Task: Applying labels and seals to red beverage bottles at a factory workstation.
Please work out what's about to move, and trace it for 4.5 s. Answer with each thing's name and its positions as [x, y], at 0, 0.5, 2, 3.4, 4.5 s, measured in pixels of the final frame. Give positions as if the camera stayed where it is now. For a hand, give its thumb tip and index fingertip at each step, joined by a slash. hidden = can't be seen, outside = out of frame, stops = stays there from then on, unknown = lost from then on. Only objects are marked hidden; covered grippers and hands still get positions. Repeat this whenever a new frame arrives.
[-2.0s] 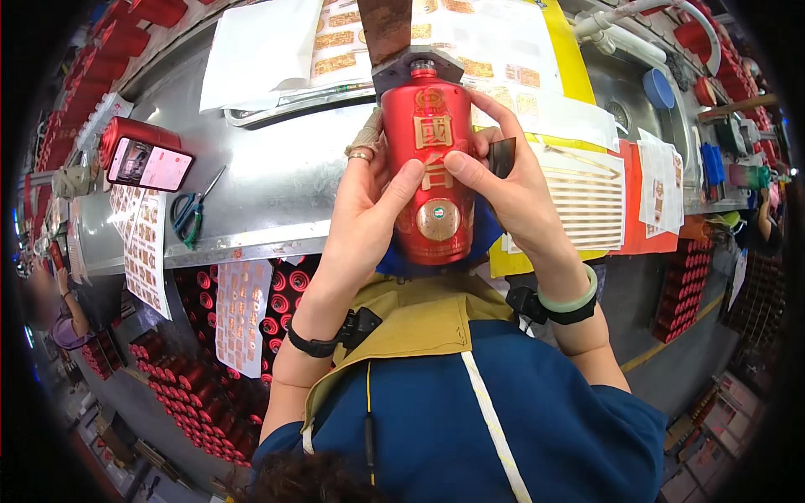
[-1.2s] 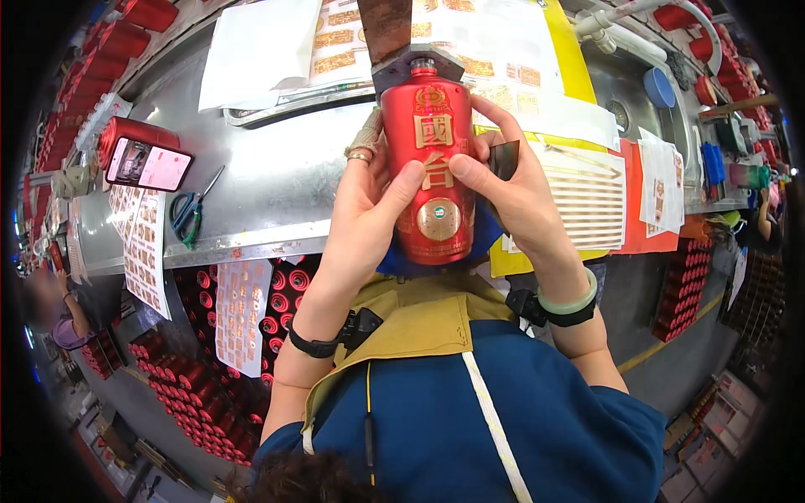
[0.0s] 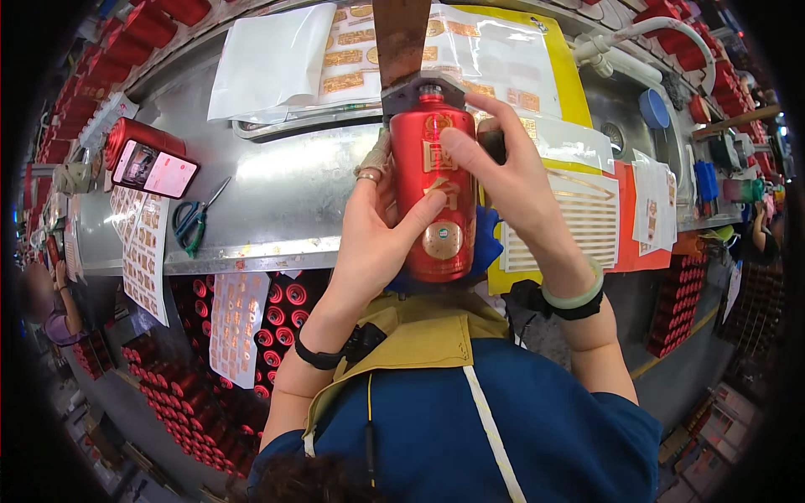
dark flat squeegee card: [492, 146] [457, 84] [447, 38] [509, 157] [506, 160]
left hand: [441, 197]/[400, 134] [444, 193]/[406, 138] [339, 133]/[368, 118] [421, 163]/[410, 126] unknown
right hand: [441, 148]/[470, 106] [481, 86]/[461, 68] [458, 54]/[448, 32] [459, 164]/[468, 149] [459, 169]/[468, 140]

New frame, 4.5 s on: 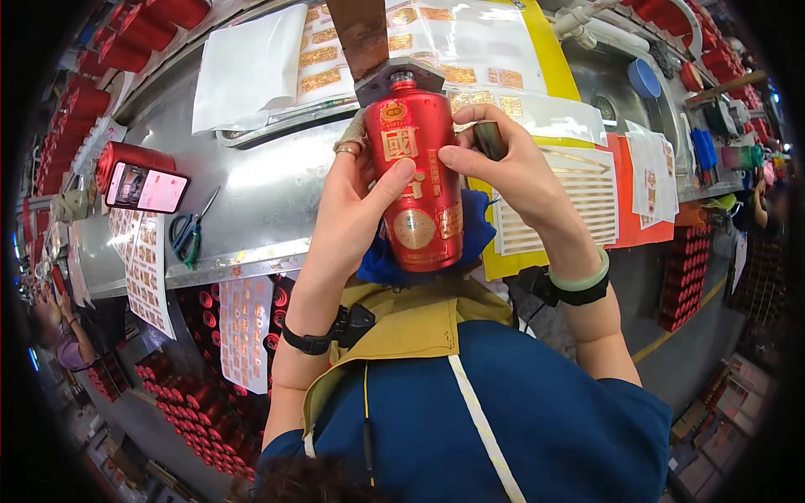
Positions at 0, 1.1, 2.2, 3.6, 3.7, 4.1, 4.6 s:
dark flat squeegee card: [489, 140] [487, 136] [473, 35] [421, 116] [418, 115] [503, 170] [425, 231]
right hand: [440, 154]/[448, 124] [440, 155]/[449, 123] [477, 38]/[461, 7] [443, 138]/[423, 136] [454, 114]/[436, 108] [501, 178]/[511, 153] [468, 228]/[448, 238]

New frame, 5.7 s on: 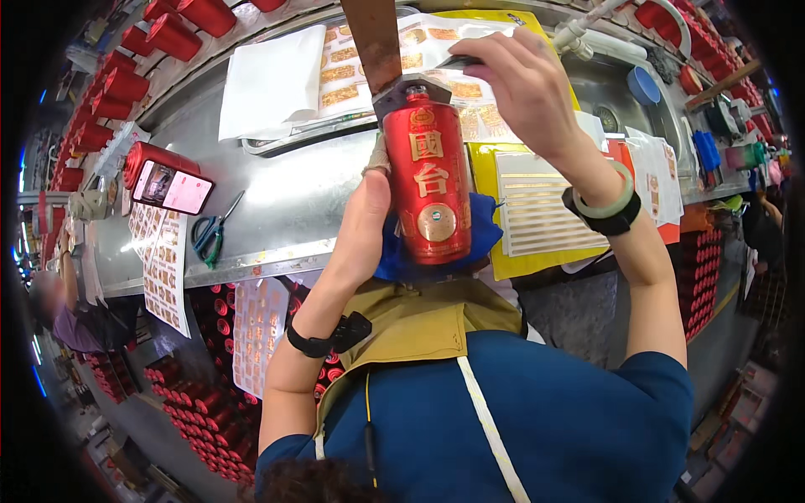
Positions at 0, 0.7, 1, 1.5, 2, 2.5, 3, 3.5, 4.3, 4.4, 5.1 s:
dark flat squeegee card: [458, 63] [542, 175] [528, 168] [506, 148] [429, 205] [438, 204] [445, 203] [448, 243] [433, 289] [453, 243] [587, 127]
left hand: [375, 168]/[409, 151] [439, 238]/[441, 164] [442, 247]/[439, 161] [436, 260]/[442, 177] [444, 247]/[405, 187] [429, 248]/[395, 189] [436, 240]/[389, 174] [433, 247]/[399, 184] [435, 239]/[380, 174] [436, 243]/[391, 179] [423, 249]/[412, 204]
right hand: [472, 73]/[462, 57] [546, 172]/[551, 150] [534, 164]/[538, 141] [511, 148]/[512, 124] [463, 218]/[447, 216] [454, 269]/[436, 269] [477, 219]/[460, 218] [481, 238]/[461, 238] [470, 284]/[450, 287] [484, 246]/[468, 239] [552, 123]/[575, 115]

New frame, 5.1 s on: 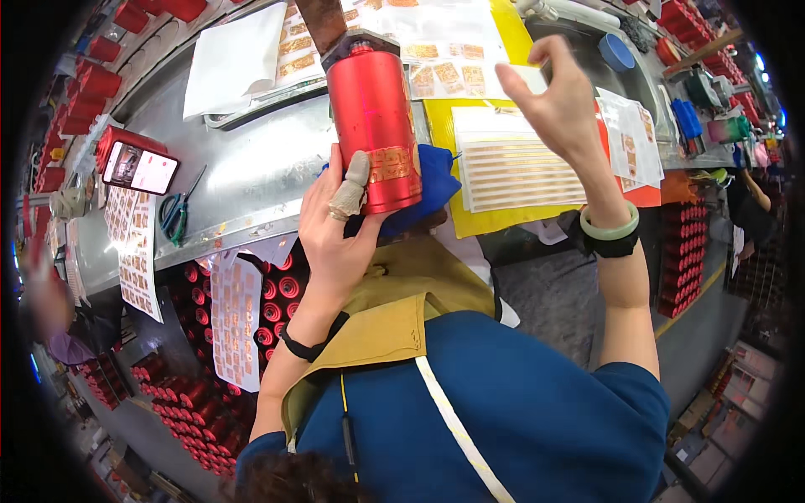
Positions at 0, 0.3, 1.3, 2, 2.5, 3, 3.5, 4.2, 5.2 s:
dark flat squeegee card: [546, 72] [512, 99] [455, 225] [456, 223] [465, 194] [465, 195] [464, 195] [478, 189] [479, 187]
left hand: [379, 208]/[361, 156] [388, 200]/[341, 145] [387, 217]/[341, 151] [382, 207]/[345, 155] [379, 204]/[345, 156] [378, 205]/[342, 157] [390, 214]/[390, 199] [371, 205]/[370, 194] [374, 206]/[354, 187]
right hand: [507, 69]/[533, 61] [493, 104]/[503, 102] [428, 204]/[438, 203] [426, 209]/[437, 204] [419, 197]/[434, 198] [419, 195]/[430, 196] [420, 195]/[430, 194] [433, 193]/[445, 193] [433, 192]/[445, 193]

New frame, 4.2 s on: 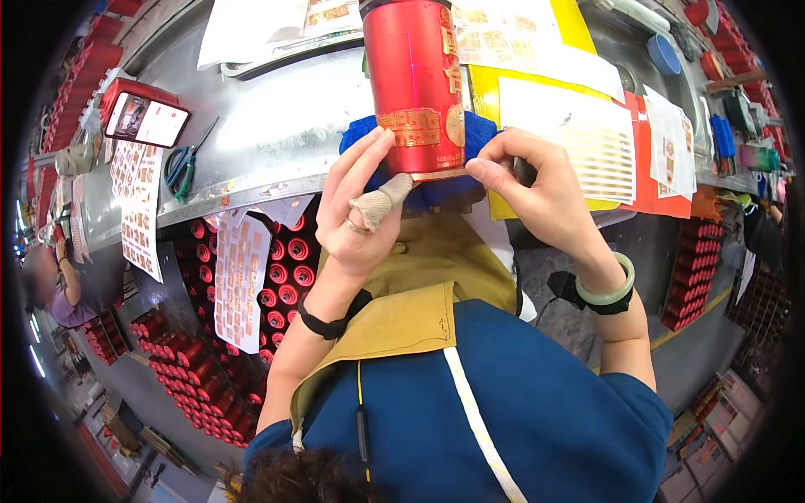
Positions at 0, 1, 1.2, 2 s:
left hand: [402, 172]/[403, 160] [405, 174]/[386, 150] [410, 176]/[419, 170] [402, 170]/[402, 150]

